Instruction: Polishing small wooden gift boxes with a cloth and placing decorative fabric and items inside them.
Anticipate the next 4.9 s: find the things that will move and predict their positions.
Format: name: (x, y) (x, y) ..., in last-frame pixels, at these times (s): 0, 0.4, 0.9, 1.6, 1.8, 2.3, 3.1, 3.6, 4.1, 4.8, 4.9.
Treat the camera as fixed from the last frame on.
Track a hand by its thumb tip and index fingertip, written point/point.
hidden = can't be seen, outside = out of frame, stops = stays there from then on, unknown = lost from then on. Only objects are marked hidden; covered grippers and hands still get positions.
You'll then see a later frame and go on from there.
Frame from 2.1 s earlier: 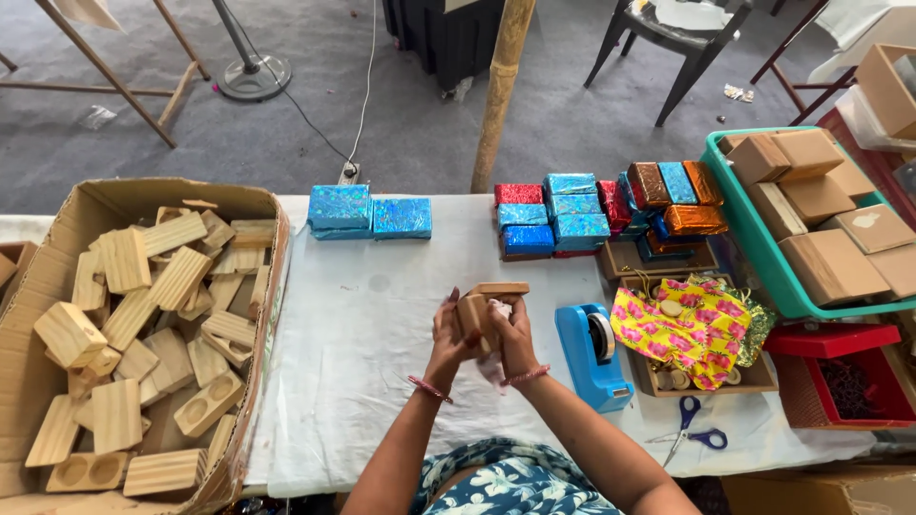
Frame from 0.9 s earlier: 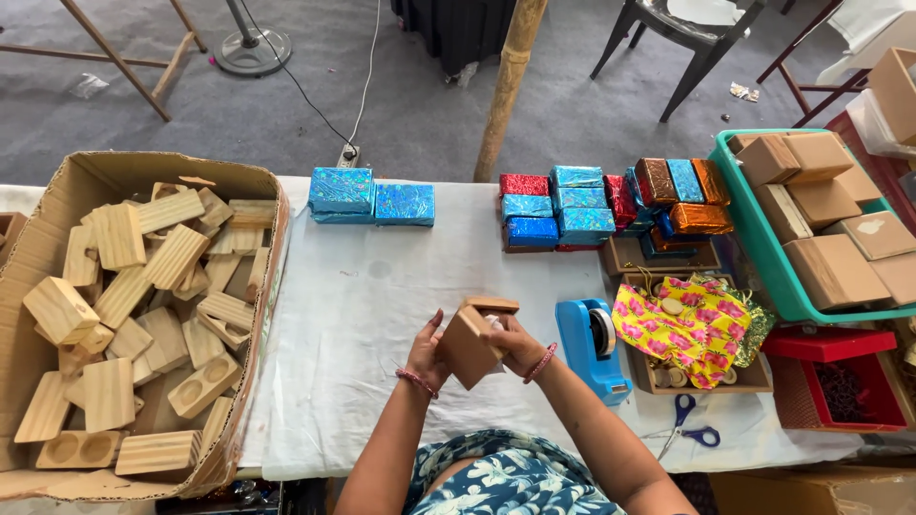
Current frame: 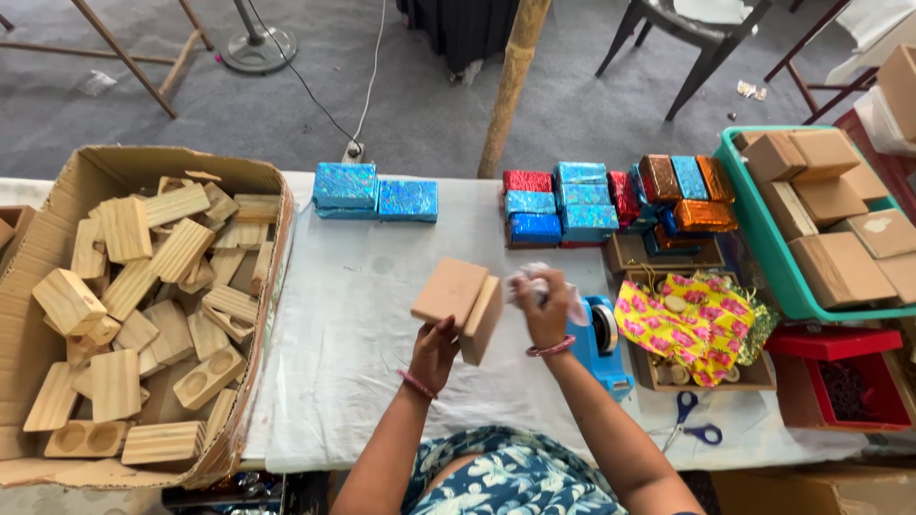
small hinged wooden box: (459, 303) (458, 301) (463, 313) (450, 301) (457, 303) (438, 285) (468, 283) (457, 285) (470, 299) (467, 301) (450, 286)
pale pink polishing cloth: (544, 289) (502, 285) (508, 278) (471, 283) (487, 276) (468, 293) (466, 312) (466, 300) (514, 287) (492, 291) (471, 314)
left hand: (445, 315)/(451, 307) (459, 317)/(466, 313) (466, 320)/(472, 326) (451, 315)/(464, 305) (455, 323)/(466, 318) (434, 306)/(451, 308) (423, 287)/(447, 278) (461, 305)/(433, 269) (490, 321)/(460, 278) (479, 321)/(446, 282) (458, 309)/(425, 277)
right hand: (517, 281)/(531, 278) (492, 294)/(498, 285) (479, 293)/(480, 265) (465, 319)/(455, 296) (470, 300)/(470, 278) (453, 333)/(443, 311) (447, 352)/(441, 315) (458, 342)/(448, 323) (466, 318)/(466, 287) (499, 302)/(503, 261) (488, 324)/(484, 292)

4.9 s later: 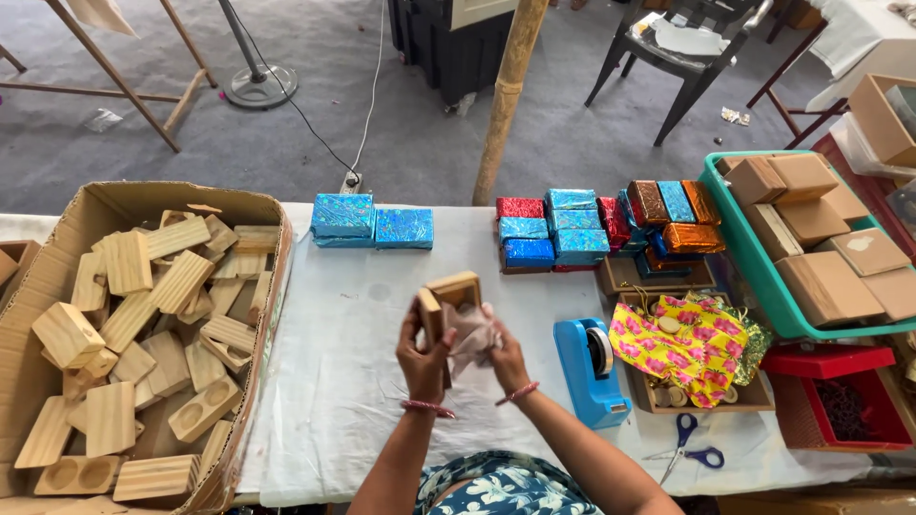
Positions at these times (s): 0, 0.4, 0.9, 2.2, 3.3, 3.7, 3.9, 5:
small hinged wooden box: (447, 309) (469, 324) (479, 320) (460, 348) (452, 301) (472, 307) (456, 301) (478, 337)
pale pink polishing cloth: (469, 336) (526, 274) (496, 305) (481, 365) (486, 320) (516, 299) (498, 339) (510, 319)
left hand: (455, 332)/(422, 300) (483, 351)/(451, 309) (496, 348)/(462, 303) (435, 319)/(440, 321) (479, 333)/(474, 340) (488, 339)/(485, 347) (478, 327)/(484, 325) (481, 360)/(476, 347)
right hand: (486, 347)/(482, 314) (476, 325)/(488, 285) (485, 299)/(486, 286) (473, 400)/(463, 373) (477, 327)/(486, 308) (520, 291)/(511, 280) (491, 330)/(477, 324) (492, 296)/(496, 285)

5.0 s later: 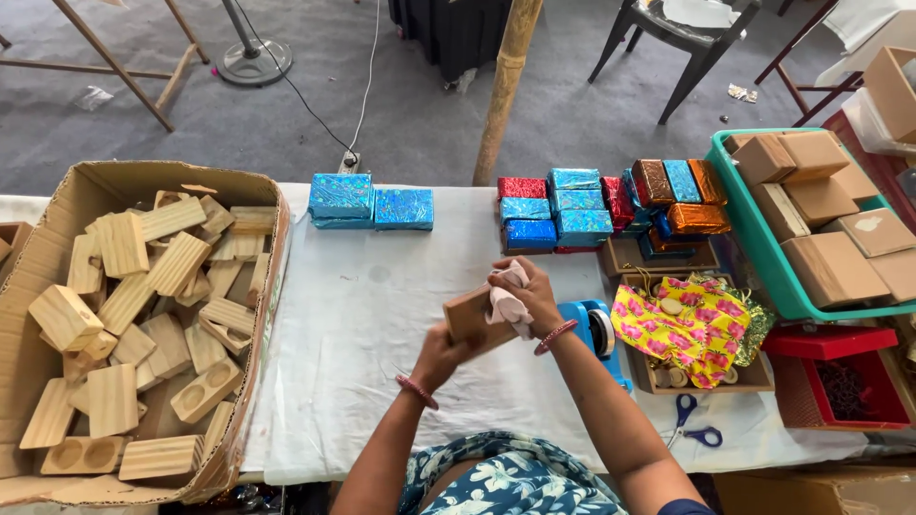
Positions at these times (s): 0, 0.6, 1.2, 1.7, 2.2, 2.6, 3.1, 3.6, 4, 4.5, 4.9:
small hinged wooden box: (477, 318) (463, 293) (455, 296) (464, 310) (472, 319) (452, 319) (461, 314) (453, 305) (449, 300) (446, 299) (450, 312)
pale pink polishing cloth: (510, 299) (469, 325) (464, 312) (461, 317) (479, 333) (471, 306) (493, 307) (463, 317) (451, 312) (457, 311) (463, 303)
left hand: (480, 341)/(475, 327) (445, 307)/(431, 291) (426, 317)/(435, 313) (430, 316)/(439, 313) (437, 318)/(443, 318) (442, 312)/(430, 296) (471, 352)/(432, 303) (432, 330)/(429, 320) (427, 332)/(427, 321) (427, 336)/(423, 323) (435, 327)/(427, 321)
right hand: (491, 277)/(495, 265) (460, 329)/(455, 305) (441, 338)/(426, 307) (442, 336)/(437, 318) (443, 351)/(449, 343) (461, 324)/(458, 305) (469, 336)/(459, 316) (454, 341)/(455, 324) (447, 331)/(435, 312) (442, 330)/(439, 311) (464, 320)/(464, 308)

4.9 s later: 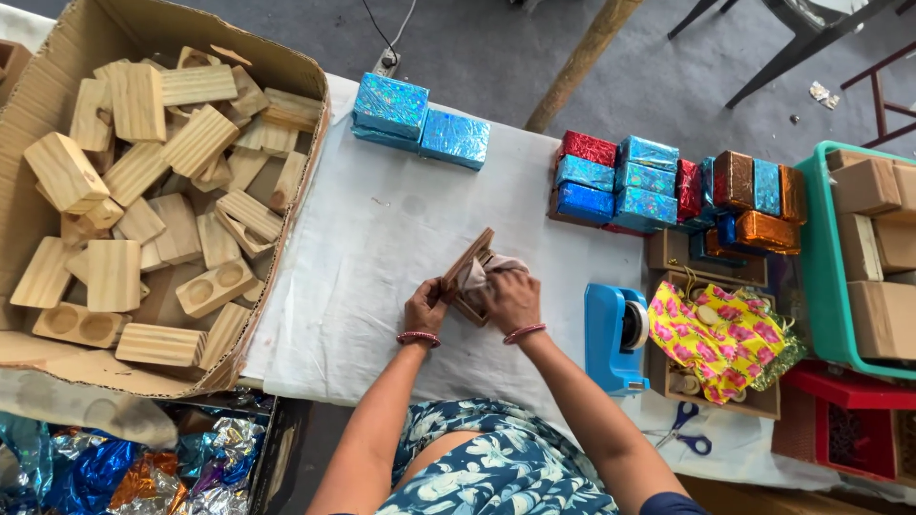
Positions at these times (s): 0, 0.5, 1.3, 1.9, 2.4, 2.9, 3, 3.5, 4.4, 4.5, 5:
pale pink polishing cloth: (490, 273) (496, 277) (524, 290) (477, 309) (472, 303) (498, 296) (503, 296) (505, 284) (524, 276) (533, 292) (501, 294)
left hand: (452, 289)/(445, 280) (454, 291)/(447, 282) (454, 294)/(446, 286) (475, 328)/(438, 268) (475, 317)/(442, 268) (472, 319)/(446, 271) (464, 316)/(443, 268) (469, 323)/(442, 274) (471, 326)/(446, 276) (470, 325)/(445, 277) (458, 306)/(440, 267)
right hand: (486, 291)/(489, 278) (502, 268)/(502, 258) (458, 326)/(483, 285) (473, 319)/(468, 293) (477, 323)/(473, 302) (468, 305)/(461, 289) (462, 313)/(453, 290) (464, 306)/(459, 299) (510, 298)/(507, 264) (511, 303)/(509, 279) (461, 306)/(453, 287)

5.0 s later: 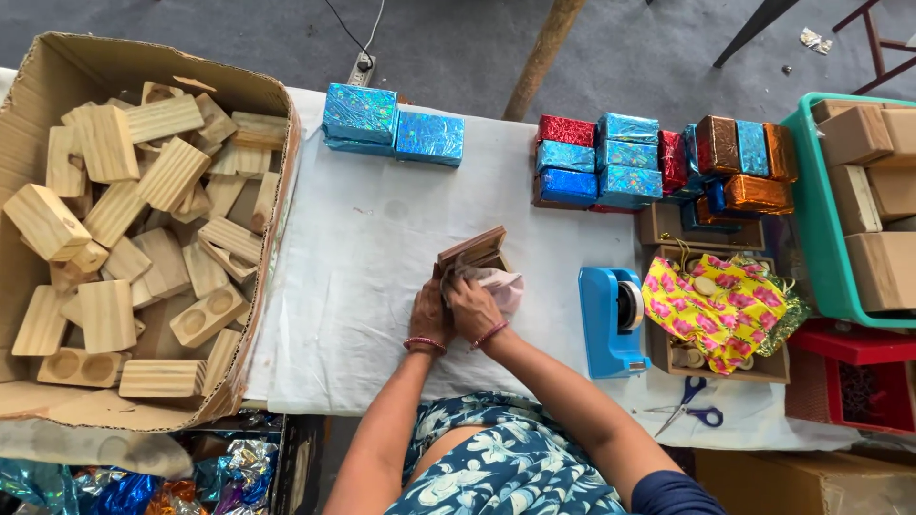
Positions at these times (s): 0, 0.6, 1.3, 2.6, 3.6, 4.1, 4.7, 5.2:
small hinged wooden box: (471, 257) (472, 272) (480, 273) (472, 267) (476, 273) (480, 264) (482, 272) (479, 272)
pale pink polishing cloth: (494, 286) (514, 268) (525, 279) (498, 257) (535, 284) (502, 298) (535, 257) (517, 287)
left hand: (454, 303)/(432, 267) (474, 319)/(437, 267) (473, 319)/(441, 268) (472, 319)/(436, 266) (469, 320)/(439, 270) (456, 308)/(440, 265) (471, 321)/(441, 265) (472, 319)/(441, 268)
right hand: (455, 303)/(445, 285) (501, 286)/(494, 269) (512, 301)/(513, 280) (481, 282)/(474, 276) (510, 296)/(510, 284) (459, 306)/(449, 289) (545, 273)/(540, 250) (510, 292)/(511, 287)

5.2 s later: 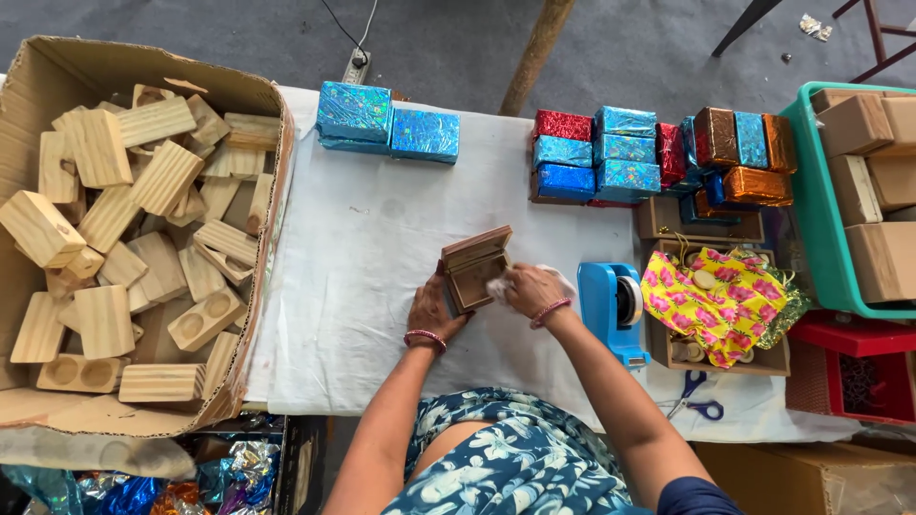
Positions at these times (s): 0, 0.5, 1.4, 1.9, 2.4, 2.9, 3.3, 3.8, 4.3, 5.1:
small hinged wooden box: (477, 269) (474, 265) (521, 267) (512, 257) (495, 264) (477, 271) (493, 275) (454, 254) (486, 252) (477, 252)
pale pink polishing cloth: (515, 283) (533, 274) (536, 280) (521, 278) (516, 261) (523, 238) (523, 252) (479, 315) (476, 271) (516, 271)
left hand: (470, 316)/(438, 265) (472, 315)/(438, 263) (481, 267)/(500, 257) (461, 263)/(495, 252) (472, 262)/(497, 255) (505, 268)/(506, 279) (518, 277)/(507, 296) (466, 251)/(466, 254) (429, 241)/(477, 235) (472, 257)/(475, 243)
right hand: (508, 288)/(509, 283) (486, 280)/(485, 273) (487, 305)/(490, 276) (480, 291)/(487, 259) (497, 288)/(497, 257) (520, 266)/(523, 235) (558, 229)/(525, 223) (496, 289)/(482, 272) (472, 303)/(466, 284) (506, 287)/(507, 271)

